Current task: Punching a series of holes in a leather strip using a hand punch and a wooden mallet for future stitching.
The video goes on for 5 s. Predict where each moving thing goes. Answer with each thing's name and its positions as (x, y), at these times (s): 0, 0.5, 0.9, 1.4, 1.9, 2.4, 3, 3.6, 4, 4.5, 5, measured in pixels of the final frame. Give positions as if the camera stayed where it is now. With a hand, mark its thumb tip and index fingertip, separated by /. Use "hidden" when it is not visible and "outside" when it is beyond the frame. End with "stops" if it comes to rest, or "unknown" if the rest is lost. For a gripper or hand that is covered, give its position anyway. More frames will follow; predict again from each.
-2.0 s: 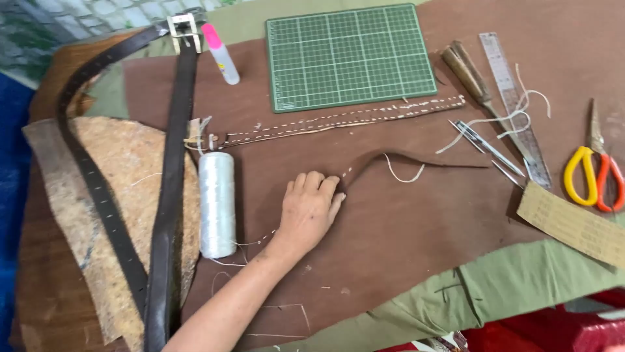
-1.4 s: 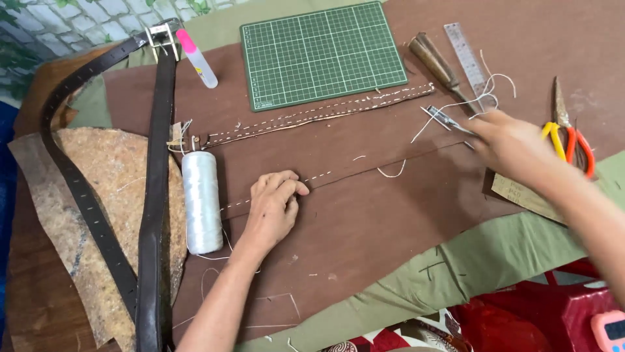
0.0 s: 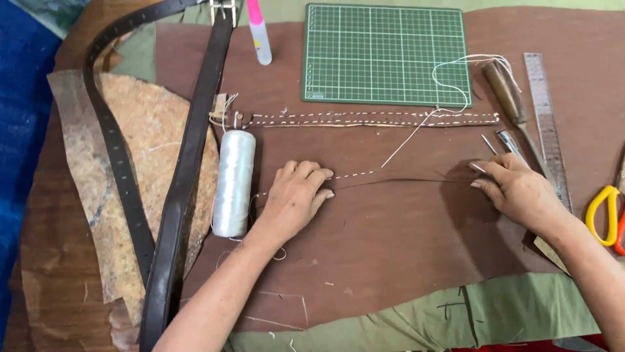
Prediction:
wooden-handled hand punch: (480, 169) (473, 155) (440, 155) (436, 158) (438, 157) (441, 155) (434, 161) (433, 172) (430, 152) stops
partly stitched brown leather strip: (381, 173) (372, 176) (384, 170) (395, 163) (388, 173) stops
white stitching thread: (444, 98) (444, 98) (444, 98) (444, 101) (333, 111) (275, 110) stops
left hand: (328, 192)/(329, 175) (293, 194)/(305, 191) (366, 159)/(364, 155) (403, 137)/(399, 139) (295, 111)/(290, 99) (345, 151)/(353, 144) (368, 176)/(374, 149) (374, 174)/(378, 169) (364, 186)/(364, 164) stops
right hand: (477, 184)/(474, 162) (474, 168)/(474, 151) (439, 174)/(437, 155) (438, 174)/(442, 169) (438, 175)/(441, 169) (435, 172)/(442, 168) (425, 184)/(432, 165) (458, 203)/(458, 157) (420, 159)/(426, 144) (420, 153)/(424, 145) (418, 152)/(424, 143)

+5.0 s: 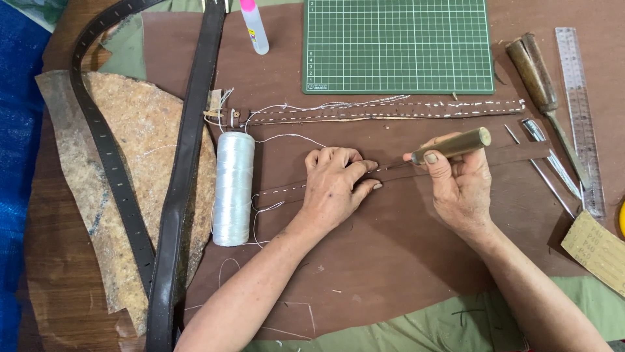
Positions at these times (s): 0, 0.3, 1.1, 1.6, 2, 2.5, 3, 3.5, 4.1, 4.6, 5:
wooden-handled hand punch: (441, 150) (439, 149) (408, 152) (423, 158) (449, 156) (446, 157) (445, 160) (439, 161) (411, 165) (396, 155) (403, 155)
wooden-handled chisel mallet: (548, 108) (548, 108) (548, 108) (548, 108) (548, 108) (548, 108) (548, 108) (548, 108) (548, 108) (548, 108) (567, 88)
partly stitched brown leather strip: (395, 171) (394, 171) (380, 172) (386, 172) (388, 173) (388, 173) (388, 173) (387, 172) (370, 179) (406, 174) (413, 173)
left hand: (374, 184)/(373, 166) (374, 184)/(372, 167) (393, 175)/(387, 129) (373, 178)/(375, 163) (372, 182)/(372, 169) (373, 183)/(374, 170) (375, 182)/(374, 171) (375, 182)/(374, 170) (414, 193)/(412, 135) (411, 170)/(407, 146) (410, 168)/(411, 150)
right hand: (432, 151)/(439, 140) (427, 153)/(435, 143) (391, 162)/(403, 147) (392, 165)/(395, 157) (407, 162)/(418, 156) (403, 162)/(416, 154) (404, 163)/(418, 152) (401, 166)/(414, 154) (383, 173)/(393, 160) (499, 115)/(521, 96) (540, 89)/(565, 78)

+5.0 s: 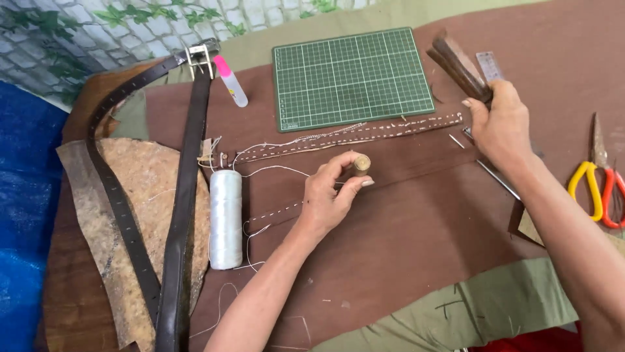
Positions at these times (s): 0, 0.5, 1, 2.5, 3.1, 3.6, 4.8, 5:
wooden-handled hand punch: (357, 167) (361, 172) (355, 166) (401, 154) (388, 164) (388, 161) (376, 164) (375, 161)
wooden-handled chisel mallet: (486, 98) (435, 144) (489, 106) (477, 122) stops
partly stitched brown leather strip: (375, 183) (382, 184) (377, 177) (367, 184) (365, 187) (365, 189) (363, 189) (355, 186)
left hand: (366, 177)/(363, 162) (371, 180)/(367, 167) (366, 177)/(362, 161) (352, 198)/(357, 177) (354, 195)/(358, 175) (353, 197)/(358, 176) (353, 197)/(356, 172) (371, 188)/(363, 153)
right hand: (469, 101)/(486, 90) (446, 170)/(453, 124) (475, 110)/(492, 101) (416, 143)/(421, 135) (393, 159)/(402, 149) (393, 156)/(402, 147) (373, 164)/(382, 151) (370, 163)/(382, 147)

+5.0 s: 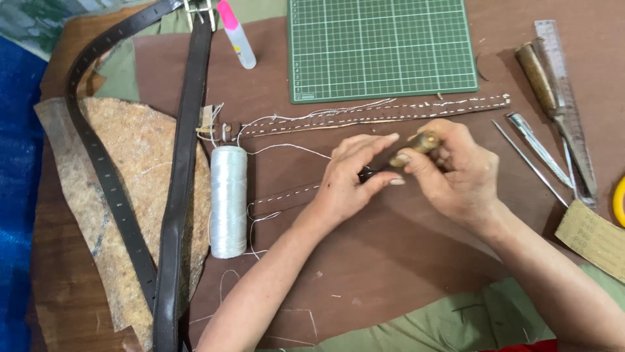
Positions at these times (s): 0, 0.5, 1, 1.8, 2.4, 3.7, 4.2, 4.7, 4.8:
wooden-handled hand punch: (410, 151) (398, 154) (397, 157) (396, 152) (399, 160) (434, 152) (435, 151) (427, 160) (424, 163)
wooden-handled chisel mallet: (557, 114) (556, 97) (589, 118) (533, 104) (556, 117) stops
partly stitched brown leather strip: (376, 173) (415, 166) (412, 168) (412, 162) (385, 173) stops
left hand: (398, 179)/(394, 139) (403, 172)/(402, 150) (401, 173)/(402, 152) (401, 169)/(402, 151) (379, 182)/(380, 153) (380, 183)/(385, 161) stops
right hand: (403, 152)/(421, 134) (529, 90)/(559, 82) (509, 132)/(517, 85) (514, 100)/(539, 73) (407, 170)/(401, 138) (442, 147)/(461, 139) (441, 145)/(459, 138) (429, 161)/(447, 144) (426, 167)/(443, 147)

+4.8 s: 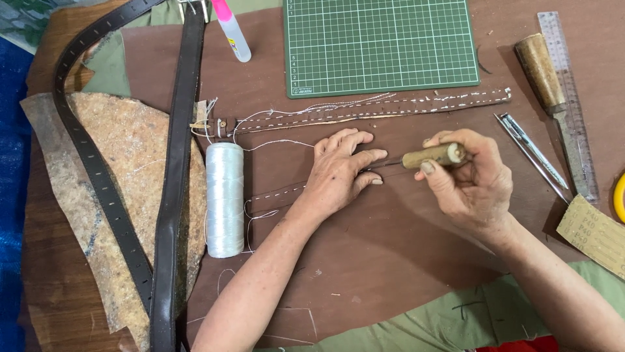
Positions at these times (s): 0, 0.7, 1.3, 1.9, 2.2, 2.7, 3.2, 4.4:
wooden-handled hand punch: (426, 157) (419, 153) (407, 150) (405, 149) (401, 149) (398, 145) (398, 150) (473, 117)
wooden-handled chisel mallet: (558, 110) (558, 110) (558, 110) (541, 97) (504, 148) (566, 82) (554, 116) (554, 116)
partly stitched brown leather strip: (390, 170) (389, 170) (385, 172) (420, 164) (415, 159) (416, 161) (404, 169) (395, 167)
left hand: (380, 180)/(384, 154) (379, 180)/(383, 154) (404, 169)/(401, 131) (409, 167)/(408, 142) (407, 167)/(403, 145) (404, 165)/(401, 142) (399, 167)/(401, 145) (384, 181)/(389, 152)
right hand: (427, 162)/(446, 141) (422, 160)/(420, 137) (416, 157)/(412, 131) (510, 96)/(530, 77) (454, 159)/(452, 102) (532, 78)/(561, 41) (422, 165)/(406, 110) (505, 86)/(512, 91)

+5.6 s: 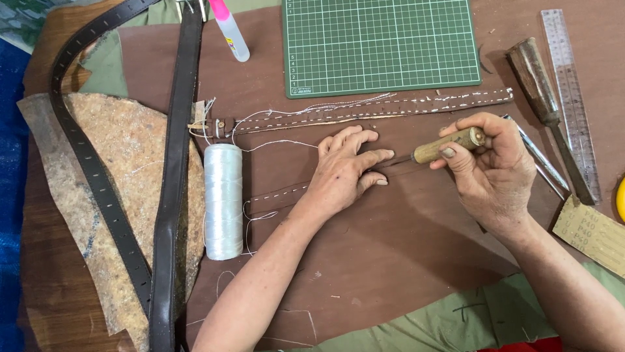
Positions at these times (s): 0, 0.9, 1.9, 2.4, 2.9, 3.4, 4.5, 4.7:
wooden-handled hand punch: (439, 149) (437, 148) (407, 158) (388, 142) (401, 150) (398, 148) (448, 130) (471, 109)
wooden-handled chisel mallet: (551, 118) (551, 118) (551, 118) (557, 109) (554, 114) (515, 93) (575, 109) (575, 109)
partly stitched brown leather strip: (395, 168) (394, 168) (388, 171) (412, 164) (419, 160) (417, 163) (402, 163) (402, 165)
left hand: (386, 179)/(390, 156) (386, 178)/(389, 156) (397, 169)/(397, 153) (399, 165)/(398, 153) (405, 169)/(399, 161) (406, 167)/(394, 159) (393, 181)/(396, 140) (396, 178)/(394, 140)
right hand: (448, 142)/(460, 128) (442, 143)/(455, 125) (407, 172)/(400, 140) (535, 107)/(563, 90) (479, 160)/(496, 119) (509, 130)/(529, 76) (450, 106)/(473, 103) (517, 84)/(518, 90)

